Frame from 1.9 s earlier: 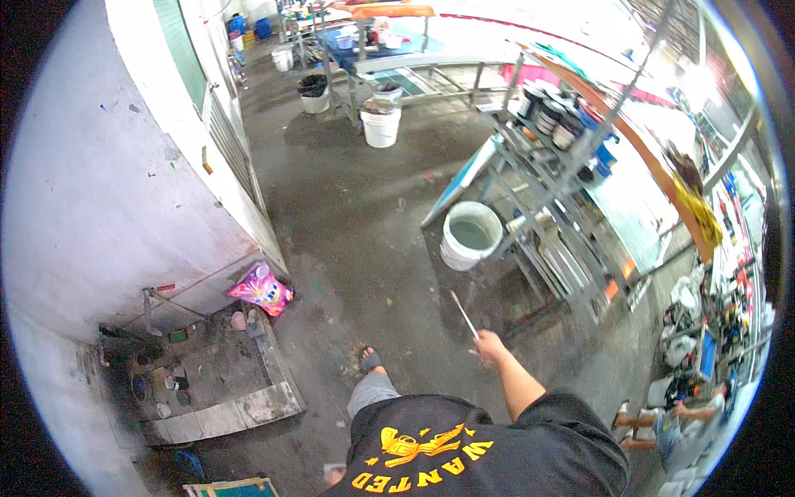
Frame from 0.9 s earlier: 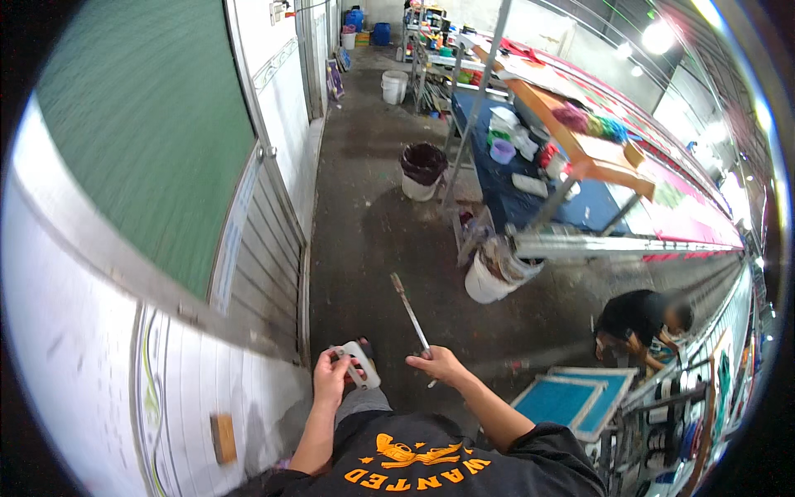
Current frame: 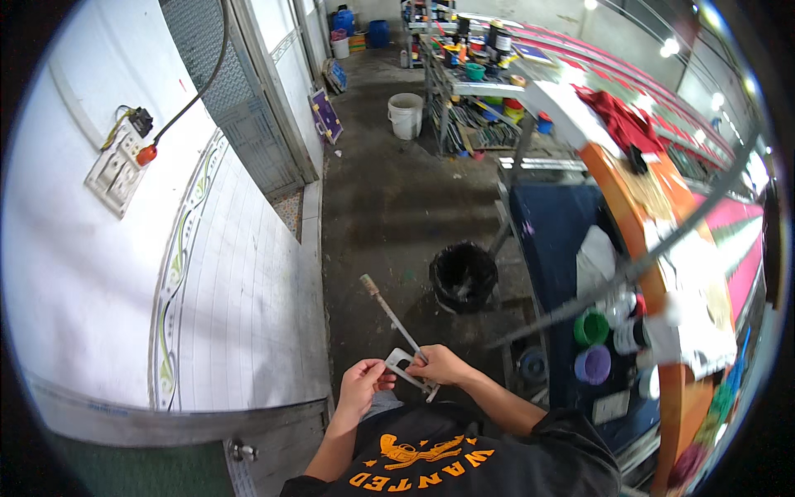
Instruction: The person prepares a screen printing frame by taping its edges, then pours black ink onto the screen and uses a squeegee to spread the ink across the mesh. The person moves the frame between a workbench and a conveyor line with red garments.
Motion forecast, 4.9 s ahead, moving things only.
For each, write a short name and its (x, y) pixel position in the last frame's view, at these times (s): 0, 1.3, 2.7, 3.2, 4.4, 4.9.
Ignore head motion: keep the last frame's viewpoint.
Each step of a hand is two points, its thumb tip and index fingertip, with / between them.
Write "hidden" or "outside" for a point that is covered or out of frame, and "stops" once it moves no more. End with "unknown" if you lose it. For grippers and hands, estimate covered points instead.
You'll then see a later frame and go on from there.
metal T-handle socket wrench: (399, 326) (375, 78) (395, 29) (422, 28) (489, 35) (502, 43)
white metal handle bracket: (407, 369) (372, 92) (385, 35) (411, 30) (483, 36) (498, 42)
left hand: (379, 364)/(383, 363) (310, 212)/(313, 212) (344, 70)/(343, 71) (373, 48)/(373, 47) (485, 44)/(487, 47) (510, 44)/(512, 44)
right hand: (408, 374)/(427, 369) (370, 90)/(377, 89) (386, 33)/(388, 35) (412, 29)/(412, 30) (485, 34)/(486, 36) (499, 40)/(499, 42)

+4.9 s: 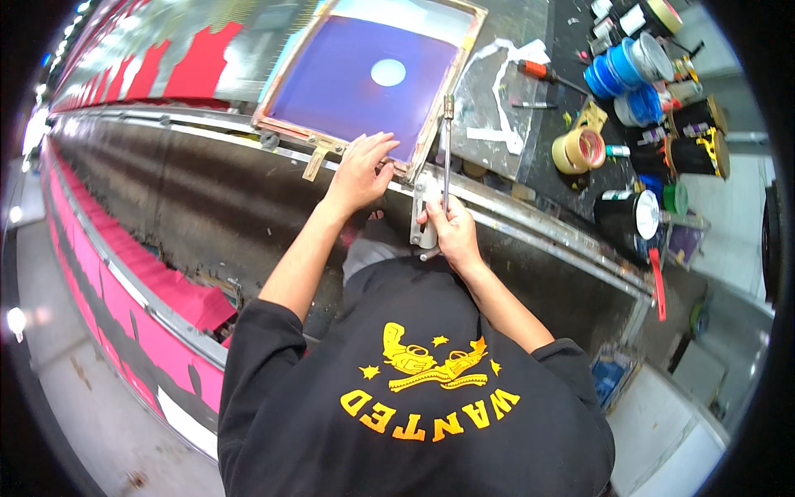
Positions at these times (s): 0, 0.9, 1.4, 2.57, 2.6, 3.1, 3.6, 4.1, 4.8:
metal T-handle socket wrench: (447, 164) (458, 170) (467, 153) (468, 229) (466, 227) (520, 165) (518, 73) (545, 67) (501, 169)
white metal handle bracket: (425, 211) (415, 207) (424, 193) (439, 169) stops
purple screen printing frame with a clear circle: (370, 77) (365, 73) (366, 71) (375, 70) (374, 70) (375, 15) outside (377, 7) (378, 69)
left hand: (389, 164)/(395, 141) (397, 181)/(407, 158) (400, 196)/(406, 161) (309, 155)/(318, 133) (306, 156)/(314, 132) (305, 56)/(281, 30) (311, 19)/outside (309, 39)/(282, 18) (330, 115)/(337, 92)
right hand: (430, 202)/(426, 207) (424, 198)/(417, 208) (434, 179)/(429, 189) (459, 255)/(459, 265) (455, 257)/(456, 267) (500, 204)/(491, 216) (516, 113)/(517, 131) (534, 110)/(526, 132) (493, 210)/(480, 228)

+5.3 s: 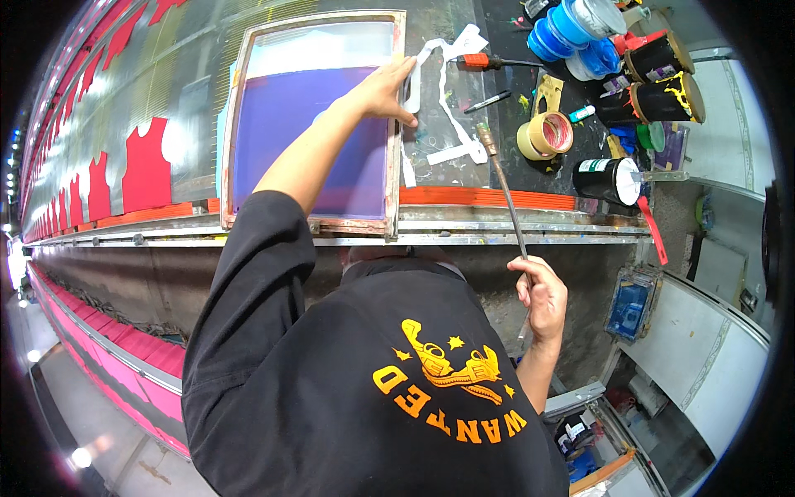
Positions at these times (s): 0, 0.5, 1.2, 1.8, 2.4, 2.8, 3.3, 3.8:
metal T-handle socket wrench: (508, 199) (511, 182) (392, 136) (385, 128) (401, 128) (406, 134) (382, 129) (384, 123)
white metal handle bracket: (412, 89) (415, 122) (436, 125) (438, 125) (436, 129) (434, 130) (435, 127) (443, 127)
left hand: (411, 122)/(412, 57) (404, 157)/(405, 90) (409, 160)/(414, 98) (417, 164)/(417, 96) (415, 164)/(418, 101) (415, 162)/(418, 101) (414, 160)/(416, 99) (421, 163)/(417, 101)
right hand: (542, 286)/(517, 258) (546, 239)/(543, 209) (423, 135)/(425, 128) (449, 113)/(415, 80) (448, 120)/(449, 67) (456, 150)/(457, 122) (449, 125)/(415, 88) (465, 114)/(435, 78)

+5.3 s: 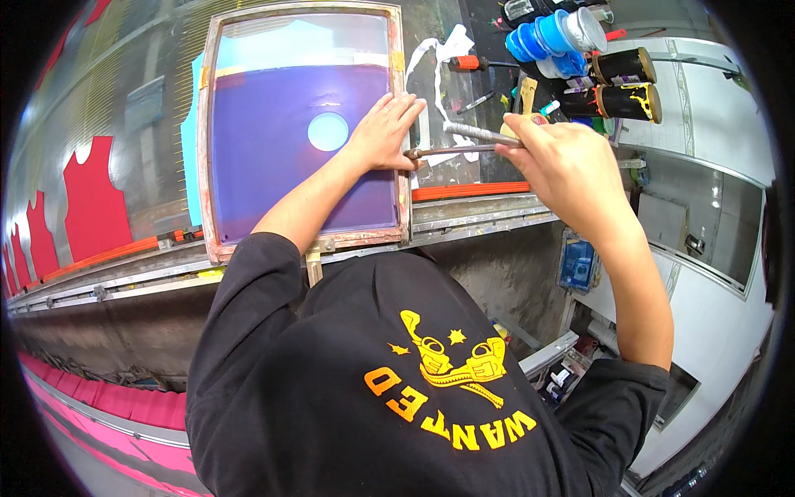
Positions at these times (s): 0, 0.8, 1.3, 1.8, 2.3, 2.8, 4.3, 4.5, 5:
metal T-handle socket wrench: (462, 149) (458, 148) (455, 139) (450, 149) (450, 153) (444, 140) (460, 88) (455, 82) (460, 77)
left hand: (418, 160)/(422, 101) (420, 163)/(422, 103) (423, 163)/(426, 104) (427, 164)/(426, 107) (427, 163)/(428, 105) (425, 164)/(426, 102) (439, 104)/(438, 95) (438, 100)/(436, 92) (494, 82)/(485, 78)
right hand: (521, 159)/(518, 123) (501, 166)/(510, 141) (505, 101)/(503, 77) (540, 152)/(510, 113) (550, 140)/(505, 108) (469, 105)/(501, 131) (497, 72)/(501, 61) (489, 64)/(488, 53) (538, 53)/(500, 7)

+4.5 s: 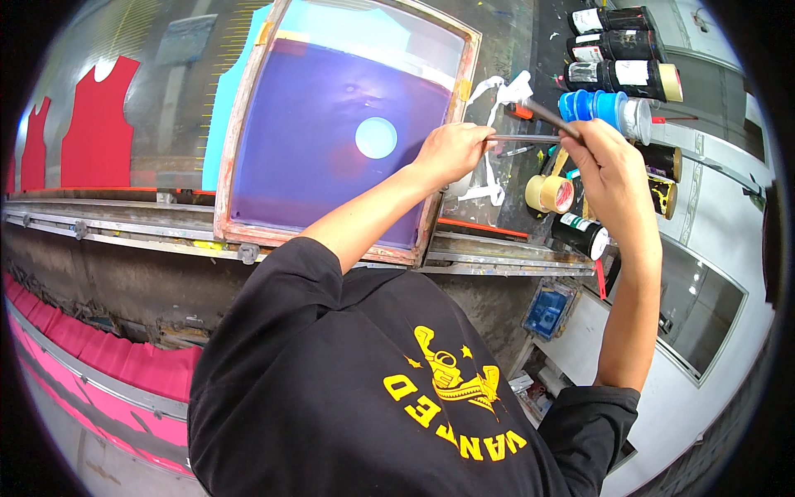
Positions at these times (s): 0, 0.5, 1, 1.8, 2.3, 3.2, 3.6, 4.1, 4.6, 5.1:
metal T-handle socket wrench: (522, 138) (530, 139) (523, 137) (525, 135) (532, 139) (551, 124) (640, 201) (570, 128) (553, 104) (565, 119)
white metal handle bracket: hidden hidden hidden hidden hidden hidden (442, 155) (446, 160) (446, 160) (470, 153)
purple screen printing frame with a clear circle: (349, 122) (349, 122) (349, 122) (349, 122) (349, 122) (349, 122) (349, 122) (331, 107) (325, 106) (342, 104)
left hand: (492, 143)/(491, 134) (554, 151)/(547, 144) (553, 143)/(541, 139) (551, 146)/(525, 137) (538, 152)/(518, 142) (501, 114)/(502, 103) (444, 172)/(434, 126) (216, 146)/(201, 142) (209, 174)/(209, 188) (198, 144)/(203, 154)
right hand: (570, 145)/(571, 134) (612, 152)/(601, 99) (591, 131)/(600, 120) (580, 120)/(592, 126) (559, 160)/(565, 135) (538, 64)/(541, 90) (608, 129)/(596, 129) (526, 162)/(519, 156) (534, 120)/(522, 118) (410, 190)/(394, 193)

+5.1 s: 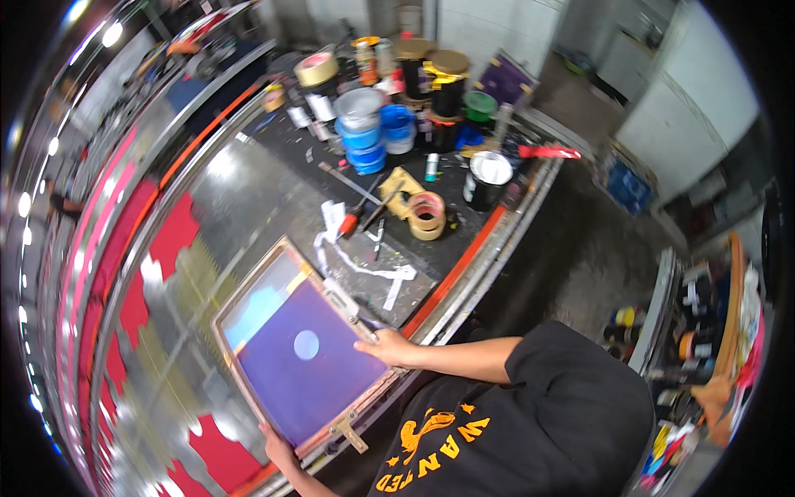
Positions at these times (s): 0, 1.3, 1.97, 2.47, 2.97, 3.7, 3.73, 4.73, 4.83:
white metal handle bracket: (340, 298) hidden (560, 76) (492, 12) (441, 1) outside outside outside outside
purple screen printing frame with a clear circle: (298, 344) (646, 124) (549, 79) (468, 17) (422, 5) outside outside (261, 4) (255, 5)
left hand: (262, 424)/(277, 425) (604, 195)/(592, 201) (551, 128)/(547, 138) (540, 156)/(546, 165) (410, 71)/(411, 79) (348, 68)/(352, 73) (336, 63)/(340, 68) (280, 52)/(279, 56) (258, 47)/(258, 51)
right hand: (354, 346)/(364, 350) (676, 173)/(680, 176) (578, 82)/(576, 82) (505, 20)/(507, 22) (452, 8)/(454, 10) outside outside outside/(276, 1) outside/(272, 1)

